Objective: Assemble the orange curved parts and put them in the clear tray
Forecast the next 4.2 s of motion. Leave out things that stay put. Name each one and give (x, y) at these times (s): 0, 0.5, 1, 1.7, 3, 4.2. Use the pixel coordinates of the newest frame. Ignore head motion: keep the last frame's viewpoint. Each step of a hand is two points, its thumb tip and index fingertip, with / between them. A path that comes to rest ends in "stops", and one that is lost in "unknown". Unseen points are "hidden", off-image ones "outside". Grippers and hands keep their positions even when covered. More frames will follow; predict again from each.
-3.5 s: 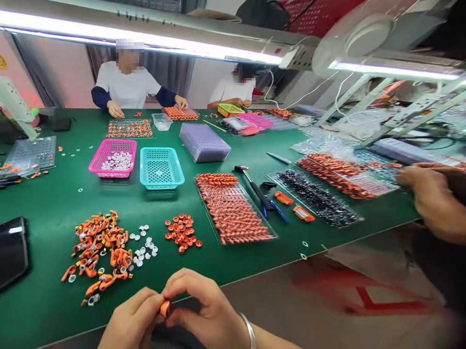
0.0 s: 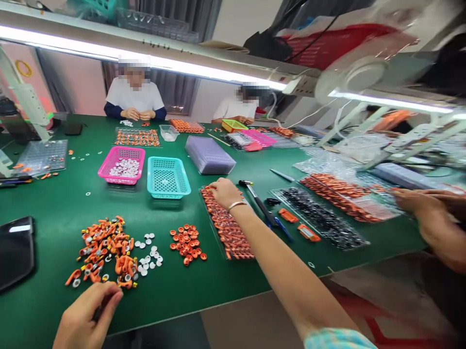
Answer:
orange curved part: hidden hidden (157, 288) (175, 288) (190, 284) (177, 310)
orange curved part: hidden hidden hidden (164, 284) hidden (171, 275)
left hand: (120, 298)/(118, 295) (114, 268)/(125, 259) (110, 274)/(128, 265) (144, 295)/(157, 284) (164, 286)/(171, 280) (158, 322)/(168, 316)
right hand: (200, 190)/(201, 184) (136, 274)/(129, 277) (163, 291)/(154, 292) (175, 290)/(169, 289) (191, 289)/(186, 279) (176, 314)/(171, 309)

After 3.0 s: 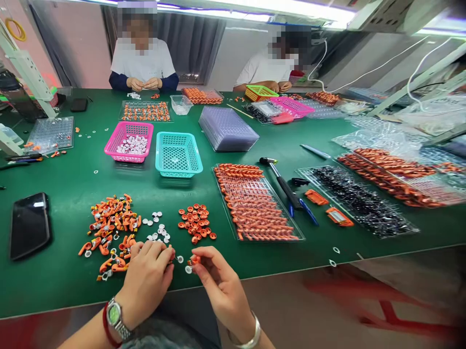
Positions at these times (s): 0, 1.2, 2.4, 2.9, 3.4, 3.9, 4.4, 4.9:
orange curved part: (194, 261) (180, 285) hidden hidden hidden hidden hidden hidden
left hand: (169, 261)/(176, 256) (161, 294)/(171, 290) (181, 331)/(171, 332) (159, 310)/(171, 343) (164, 315)/(173, 347) (172, 320)/outside (168, 317)/(174, 348) (169, 321)/outside
right hand: (195, 265)/(191, 256) (179, 287)/(174, 284) (177, 325)/(173, 333) (181, 329)/(175, 342) (189, 343)/(180, 348) outside (196, 346)/outside outside

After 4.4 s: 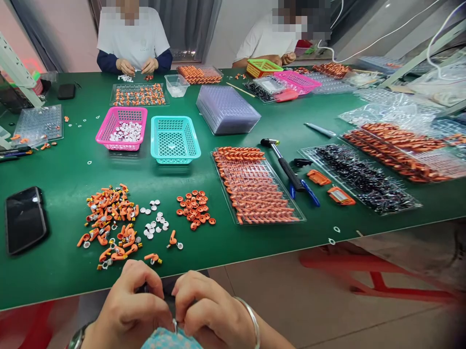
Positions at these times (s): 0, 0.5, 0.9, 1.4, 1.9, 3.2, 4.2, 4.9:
left hand: (167, 303)/(173, 331) (167, 307)/(175, 333) (170, 314)/(178, 335) (172, 316)/(180, 338) (167, 312)/(179, 338) (174, 316)/(181, 339) (177, 318)/(183, 341) (177, 321)/(183, 343)
right hand: (194, 330)/(187, 340) outside outside outside outside outside outside outside

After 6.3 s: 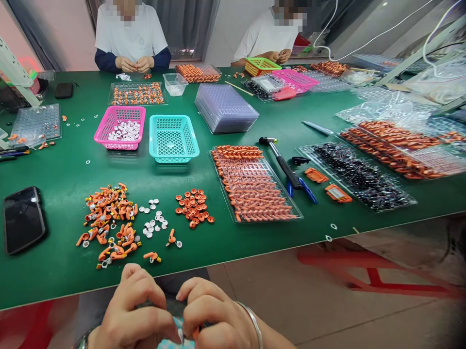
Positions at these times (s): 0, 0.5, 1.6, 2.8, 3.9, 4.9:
orange curved part: (197, 333) (195, 335) (208, 278) (186, 274) (185, 279) (183, 283)
left hand: (171, 318)/(179, 341) (168, 317)/(180, 341) (142, 240)/(146, 244) (163, 277)/(170, 277) (165, 280)/(172, 274) (169, 290)/(173, 285)
right hand: outside outside (205, 276)/(217, 277) (171, 278)/(182, 265) (173, 279)/(179, 269) (172, 286)/(175, 274)

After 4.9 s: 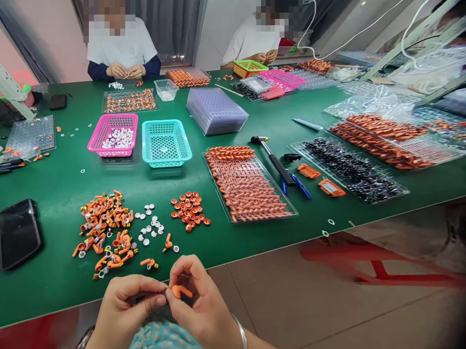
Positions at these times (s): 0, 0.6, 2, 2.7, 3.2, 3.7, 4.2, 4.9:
orange curved part: (180, 291) (197, 263) (185, 273) (184, 274) (183, 273) (183, 272) (183, 273) (172, 287)
left hand: (166, 298)/(169, 293) (177, 257)/(183, 245) (168, 280)/(167, 270) (166, 288)/(173, 289) (165, 288)/(171, 288) (175, 288)/(171, 295) (168, 285)/(159, 275) (171, 291)/(162, 282)
right hand: (169, 294)/(172, 282) (192, 262)/(190, 270) (175, 275)/(178, 281) (170, 284)/(178, 274) (174, 281)/(176, 271) (172, 281)/(176, 270) (174, 281)/(175, 267) (178, 298)/(172, 275)

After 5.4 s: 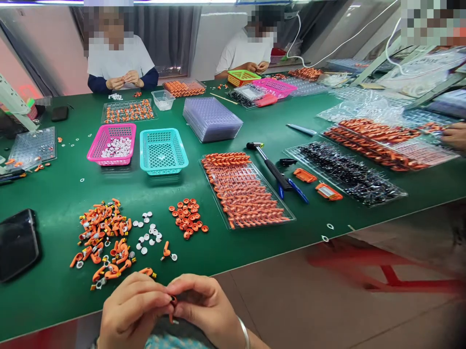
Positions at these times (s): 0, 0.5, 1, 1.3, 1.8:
left hand: (165, 301)/(172, 303) (168, 304)/(176, 304) (164, 314)/(175, 309) stops
right hand: (170, 313)/(169, 295) (174, 316)/(171, 294) (177, 319)/(171, 301) (174, 321)/(175, 302) (172, 328)/(171, 301)

